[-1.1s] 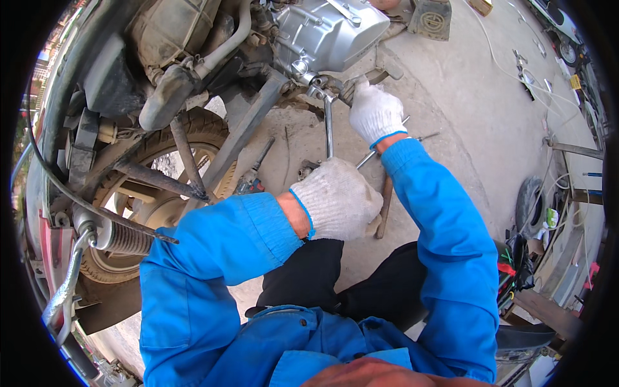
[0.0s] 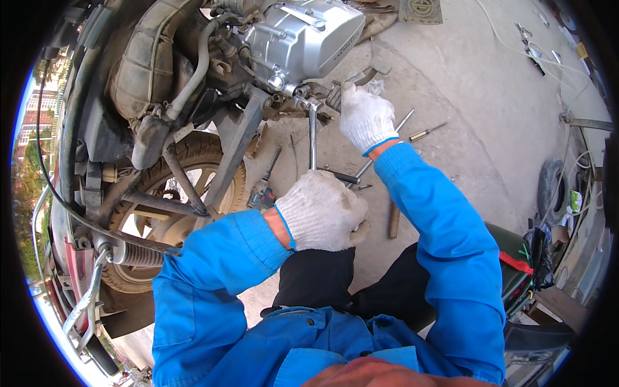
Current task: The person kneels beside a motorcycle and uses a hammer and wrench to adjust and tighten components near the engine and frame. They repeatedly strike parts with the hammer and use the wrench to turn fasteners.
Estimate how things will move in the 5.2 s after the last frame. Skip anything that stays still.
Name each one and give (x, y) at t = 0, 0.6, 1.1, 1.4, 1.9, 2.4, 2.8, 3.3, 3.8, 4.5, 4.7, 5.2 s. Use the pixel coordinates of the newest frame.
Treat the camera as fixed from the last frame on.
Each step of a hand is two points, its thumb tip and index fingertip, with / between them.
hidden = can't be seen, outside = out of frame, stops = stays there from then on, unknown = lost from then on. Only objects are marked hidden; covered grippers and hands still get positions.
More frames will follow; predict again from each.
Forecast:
chrome kick-start lever with ribbed black rubber grip: (313, 145) (293, 148) (297, 153) (293, 154) (302, 69) (345, 185) (360, 129) (398, 117) stops
bent metal lever with slim black handle: (338, 176) (338, 176) (338, 176) (338, 176) (338, 176) (338, 176) (338, 176) (338, 176) (338, 176) (337, 187) (339, 190) (327, 171)
left hand: (361, 220)/(340, 214) (350, 221)/(330, 216) (333, 219)/(324, 220) (372, 152)/(368, 151) (392, 104)/(363, 76) (362, 202)/(382, 166) (357, 202)/(361, 180) (293, 182)/(292, 176) (320, 178)/(322, 175) (327, 172)/(326, 162) (333, 176)/(334, 168) (361, 186)/(357, 178)
right hand: (351, 108)/(354, 97) (340, 108)/(340, 102) (322, 107)/(321, 101) (324, 108)/(321, 102) (332, 107)/(331, 102) (339, 109)/(343, 99) (339, 108)/(350, 95) (342, 107)/(352, 89) (336, 99)/(356, 97) (339, 105)/(352, 93) (339, 104)/(342, 90) (342, 102)/(332, 92)

